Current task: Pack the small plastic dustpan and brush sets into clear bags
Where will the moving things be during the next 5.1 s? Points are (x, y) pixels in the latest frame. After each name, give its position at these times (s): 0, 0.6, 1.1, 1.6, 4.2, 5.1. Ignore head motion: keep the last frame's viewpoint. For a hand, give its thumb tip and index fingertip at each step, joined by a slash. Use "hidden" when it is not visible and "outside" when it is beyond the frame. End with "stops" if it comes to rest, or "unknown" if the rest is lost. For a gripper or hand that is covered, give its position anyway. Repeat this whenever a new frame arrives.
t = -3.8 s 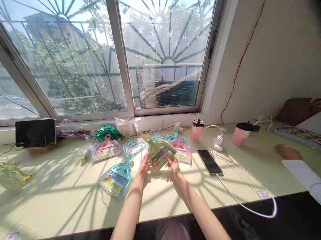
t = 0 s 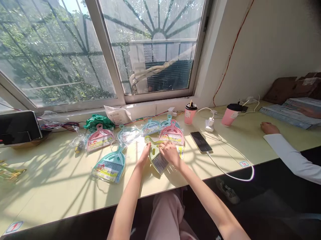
small green brush with gray bristles: (160, 160) (162, 161) (184, 158) (186, 162) hidden (159, 151)
colorful paper label card: (179, 153) (179, 153) (179, 153) (179, 153) (183, 165) (185, 166)
left hand: (153, 138)/(153, 142) (154, 141)/(153, 145) (150, 142)/(150, 148) (150, 149)/(149, 152) unknown
right hand: (160, 148)/(160, 151) (158, 142)/(158, 149) (183, 142)/(182, 148) (186, 151)/(185, 150) (185, 164)/(181, 159) (187, 165)/(187, 163)

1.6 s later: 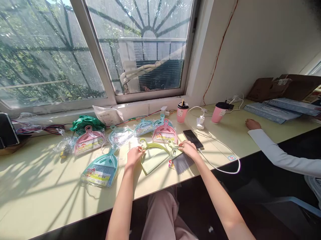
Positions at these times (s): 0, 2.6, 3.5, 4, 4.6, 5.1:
green plastic dustpan: (154, 157) hidden (153, 150) (151, 147) (148, 144) (148, 144)
small green brush with gray bristles: (180, 160) hidden (153, 151) (152, 149) (148, 146) (149, 146)
colorful paper label card: (172, 163) (178, 164) (180, 163) (155, 155) (148, 148) (150, 148)
right hand: (179, 149)/(178, 148) (178, 163)/(175, 157) (181, 163)/(181, 161) (152, 154)/(156, 154) (147, 147)/(149, 146) (151, 138)/(153, 132)

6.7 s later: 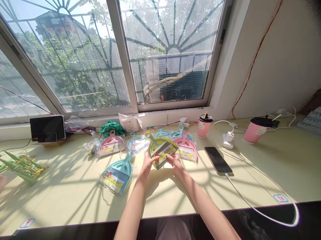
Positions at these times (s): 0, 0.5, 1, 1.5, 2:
green plastic dustpan: (161, 150) (170, 145) (174, 143) (174, 145) (168, 159)
small green brush with gray bristles: (162, 151) (170, 145) (174, 144) (174, 145) (169, 159)
colorful paper label card: (164, 154) (173, 149) (176, 147) (177, 149) (173, 161)
left hand: (161, 156)/(156, 147) (146, 154)/(145, 149) (157, 161)/(160, 155) (151, 161)/(152, 156) (141, 154)/(144, 153)
right hand: (164, 154)/(165, 153) (172, 151)/(173, 146) (176, 149)/(177, 144) (176, 149)/(179, 146) (174, 159)/(175, 154)

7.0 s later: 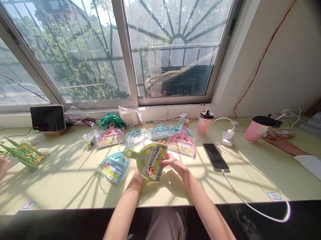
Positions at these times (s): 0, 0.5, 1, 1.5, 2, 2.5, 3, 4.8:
green plastic dustpan: (149, 161) (154, 151) (159, 145) (163, 141) (167, 138) (168, 138) (168, 138) (152, 158)
small green brush with gray bristles: (151, 161) (156, 151) (160, 146) (164, 142) (167, 140) (168, 139) (168, 139) (154, 159)
colorful paper label card: (155, 163) (158, 155) (162, 150) (165, 145) (168, 143) (168, 142) (168, 142) (156, 160)
clear plastic bag: hidden (147, 141) (152, 139) (159, 135) (162, 132) (161, 133) (161, 134) hidden
right hand: (156, 162)/(155, 150) (158, 155)/(160, 153) (161, 150)/(162, 145) (167, 143)/(166, 142) (172, 142)/(172, 139) (174, 142)/(174, 140) (173, 142)/(172, 140) (162, 155)/(164, 148)

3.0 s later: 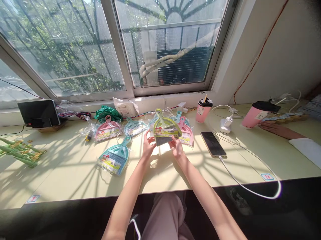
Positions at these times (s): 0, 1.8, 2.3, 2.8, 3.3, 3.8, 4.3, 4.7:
green plastic dustpan: (166, 128) (150, 149) (160, 139) (168, 131) (169, 132) (168, 132) (168, 132) (171, 127)
small green brush with gray bristles: (166, 129) (152, 150) (162, 140) (169, 132) (170, 134) (169, 133) (169, 132) (172, 128)
colorful paper label card: (166, 132) (154, 150) (163, 141) (170, 134) (171, 135) (170, 135) (171, 135) (174, 132)
right hand: (171, 132)/(170, 130) (159, 145)/(161, 139) unknown

